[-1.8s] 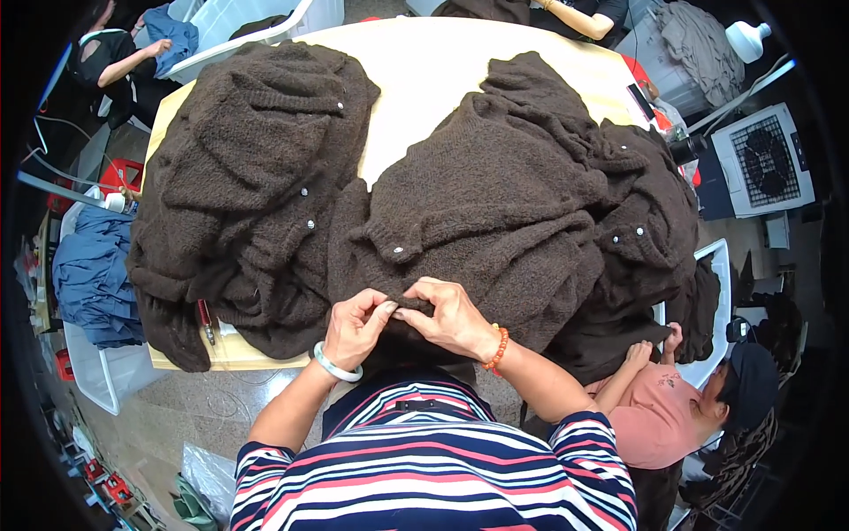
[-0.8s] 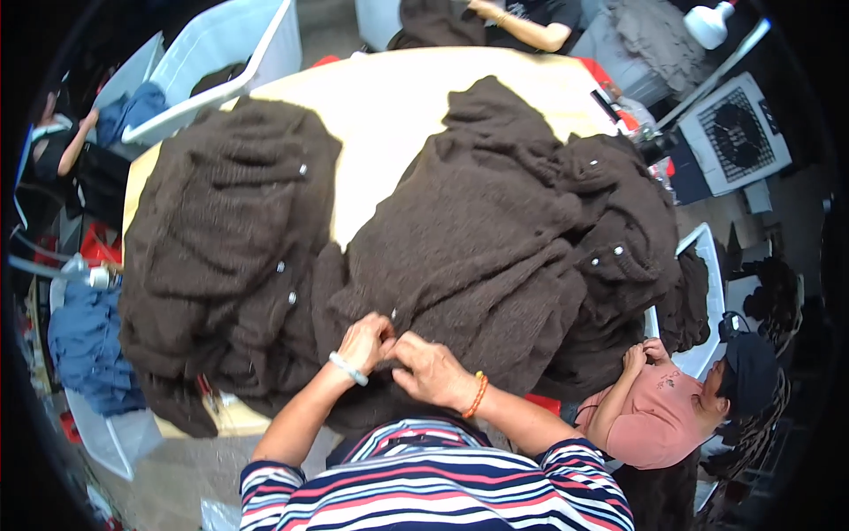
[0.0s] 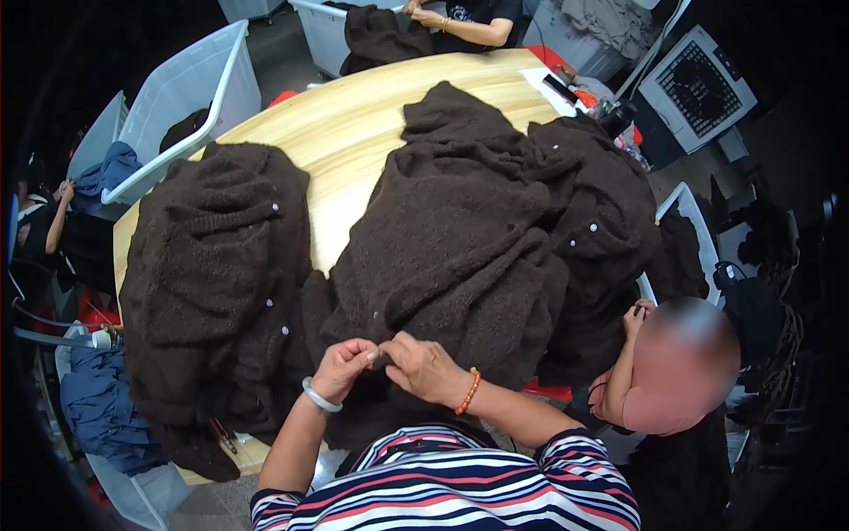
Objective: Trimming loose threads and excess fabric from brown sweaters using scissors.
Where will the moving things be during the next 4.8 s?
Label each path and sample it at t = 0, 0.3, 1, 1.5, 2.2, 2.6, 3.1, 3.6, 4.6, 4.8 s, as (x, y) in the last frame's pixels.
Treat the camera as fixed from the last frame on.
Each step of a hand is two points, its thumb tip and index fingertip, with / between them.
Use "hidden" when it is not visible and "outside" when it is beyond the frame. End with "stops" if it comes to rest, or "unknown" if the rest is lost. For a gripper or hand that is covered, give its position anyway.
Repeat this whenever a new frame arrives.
brown knit cardigan with silver buttons: (444, 272) (442, 275) (437, 278) (436, 277) (432, 273) (425, 271) (431, 278) (436, 283) (441, 282) (447, 282)
left hand: (374, 356)/(379, 353) (373, 357)/(376, 351) (376, 354)/(377, 353) (374, 353)/(376, 352) (375, 344)/(377, 340) (370, 357)/(371, 353) (379, 393)/(375, 387) (417, 384)/(413, 381) (396, 376)/(395, 353) (402, 369)/(401, 359)
right hand: (389, 368)/(384, 349) (391, 366)/(388, 351) (397, 362)/(391, 348) (398, 359)/(388, 348) (406, 351)/(395, 344) (386, 360)/(383, 355) (419, 397)/(416, 384) (422, 371)/(418, 371) (433, 392)/(427, 390) (418, 395)/(415, 389)

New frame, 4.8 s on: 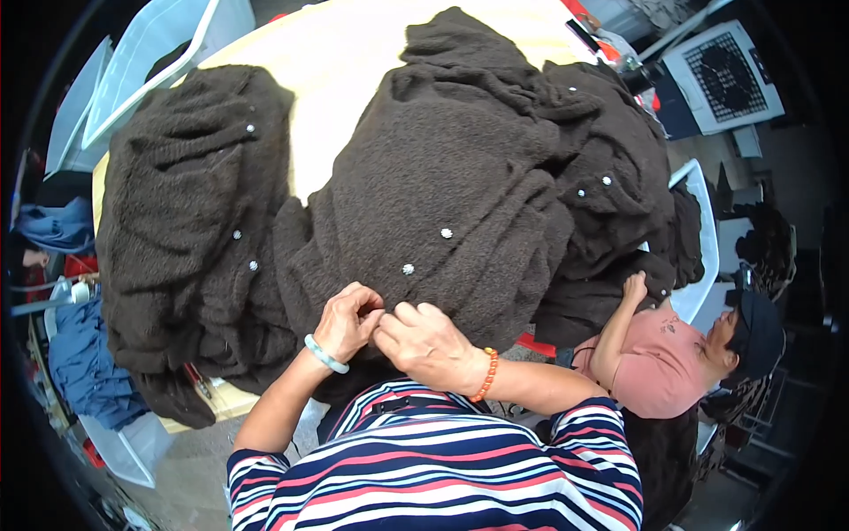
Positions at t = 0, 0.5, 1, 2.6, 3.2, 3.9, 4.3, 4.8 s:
left hand: (377, 313)/(376, 302) (374, 312)/(371, 312) (374, 313)/(377, 306) (365, 317)/(367, 314) (367, 311)/(368, 301) (364, 324)/(358, 299) (410, 317)/(402, 318) (405, 319)/(402, 312)
right hand: (391, 347)/(389, 340) (387, 332)/(383, 323) (390, 325)/(386, 304) (383, 317)/(384, 320) (382, 313)/(378, 308) (428, 303)/(424, 289) (418, 288)/(413, 293) (421, 296)/(417, 295)

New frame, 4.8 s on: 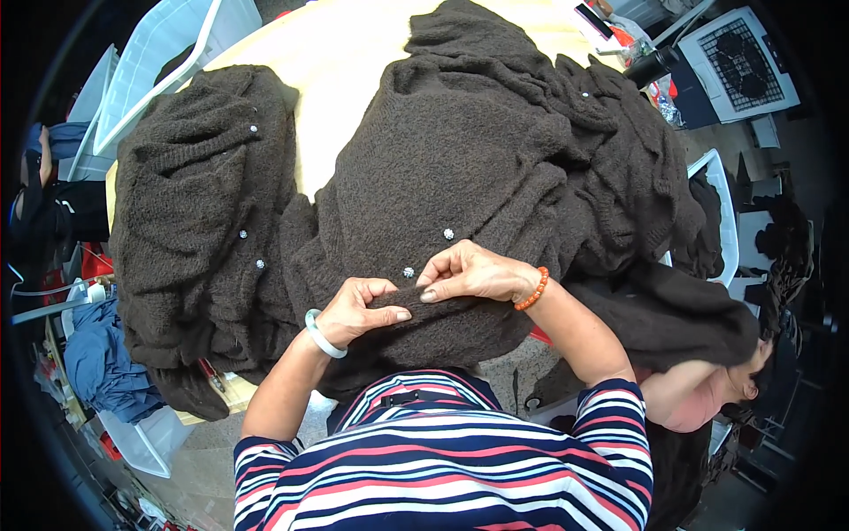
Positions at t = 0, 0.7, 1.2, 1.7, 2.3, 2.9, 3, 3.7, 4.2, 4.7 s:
left hand: (408, 318)/(405, 311) (401, 308)/(400, 301) (402, 317)/(401, 310) (399, 307)/(403, 292) (406, 281)/(406, 279) (402, 294)/(405, 278) (400, 288)/(405, 277) (400, 285)/(404, 280) stops
right hand: (423, 295)/(421, 293) (417, 304)/(414, 288) (420, 314)/(420, 303) (425, 315)/(421, 304) (419, 299)/(420, 285) (420, 291)/(420, 272) (421, 291)/(421, 273) (433, 285)/(424, 279) (433, 284)/(424, 279) (421, 288)/(425, 283)

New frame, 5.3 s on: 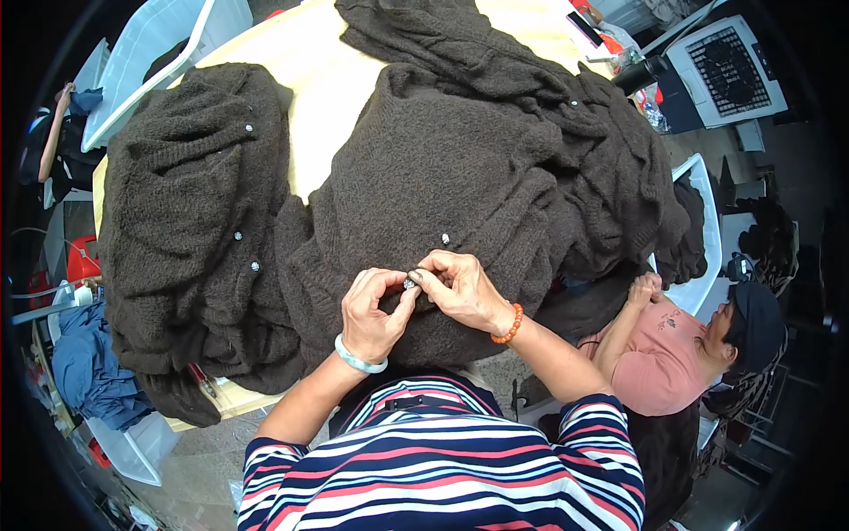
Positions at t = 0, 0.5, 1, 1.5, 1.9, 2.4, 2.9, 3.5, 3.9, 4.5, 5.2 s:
brown knit cardigan with silver buttons: (431, 215) (435, 212) (458, 213) (462, 215) (458, 215) (457, 211) (458, 214) (447, 211) (449, 206) (441, 207) (435, 224)
left hand: (415, 291)/(403, 281) (406, 289)/(400, 282) (447, 289)/(436, 253) (458, 294)/(447, 294) (454, 293)/(445, 295) (437, 258)/(438, 253) (433, 251)/(427, 246) (443, 250)/(438, 243) (452, 252)/(443, 244) (446, 242)/(442, 236) (451, 251)/(452, 251)
right hand: (416, 274)/(421, 282) (410, 269)/(416, 275) (465, 278)/(459, 264) (459, 268)/(459, 277) (465, 287)/(464, 282) (466, 281)/(464, 271) (463, 283)/(463, 272) (468, 277)/(466, 268) (469, 275)/(464, 265) (466, 269)/(462, 259) (466, 268)/(463, 257)

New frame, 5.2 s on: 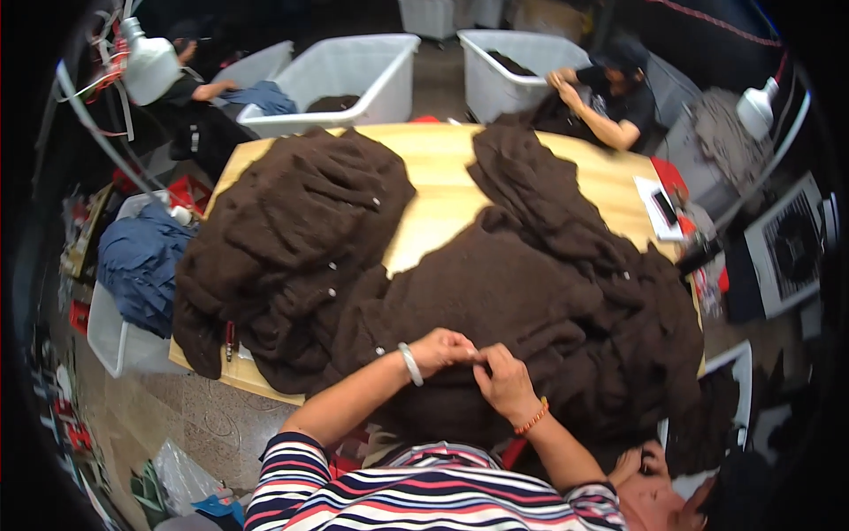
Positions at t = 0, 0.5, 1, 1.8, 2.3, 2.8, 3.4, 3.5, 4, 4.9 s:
brown knit cardigan with silver buttons: (471, 325) (481, 326) (485, 323) (489, 323) stops
left hand: (474, 351)/(476, 353) (467, 364)/(471, 356) (460, 362)/(463, 358) (461, 367)/(462, 366) (463, 366)/(461, 364) (461, 356)/(460, 357) (463, 354)/(463, 357) (464, 357)/(463, 359) (471, 377)/(464, 372) (465, 375)/(471, 366)
right hand: (478, 365)/(480, 355) (477, 365)/(479, 352) (477, 371)/(476, 361) (484, 372)/(474, 370) (476, 372)/(474, 372) (477, 364)/(486, 359) (472, 365)/(479, 359) (474, 366)/(480, 359) (479, 363)/(481, 364) (474, 361)/(473, 372)

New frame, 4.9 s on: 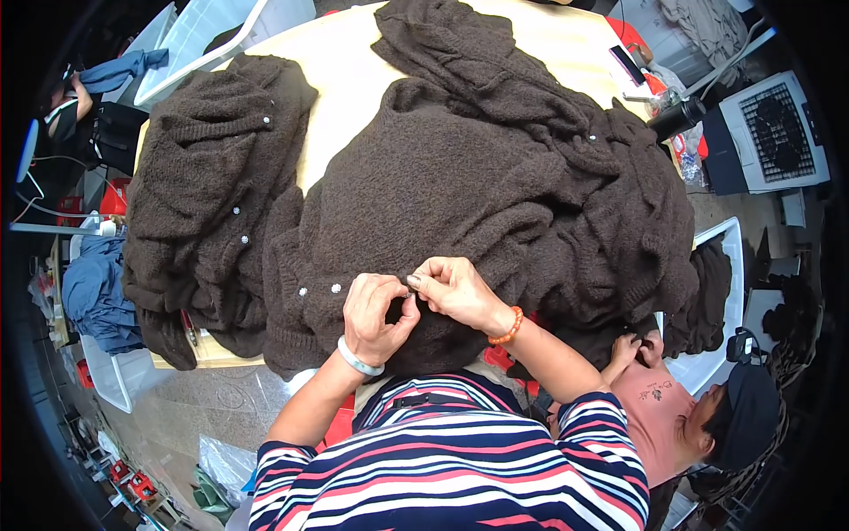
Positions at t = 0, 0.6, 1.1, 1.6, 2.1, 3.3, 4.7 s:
brown knit cardigan with silver buttons: (422, 226) (426, 225) (439, 188) (435, 205) (230, 41) hidden hidden
brown knit cardigan with silver buttons: hidden hidden (324, 251) (324, 251) (324, 251) (414, 234) (384, 233)
left hand: (404, 297)/(403, 288) (409, 291)/(383, 246) (485, 209)/(480, 163) (492, 322)/(497, 251) unknown
right hand: (410, 278)/(413, 290) (430, 248)/(406, 228) (483, 272)/(494, 83) (461, 239)/(446, 177) (468, 122)/(472, 97) (532, 181)/(518, 165) (406, 312)/(377, 266)

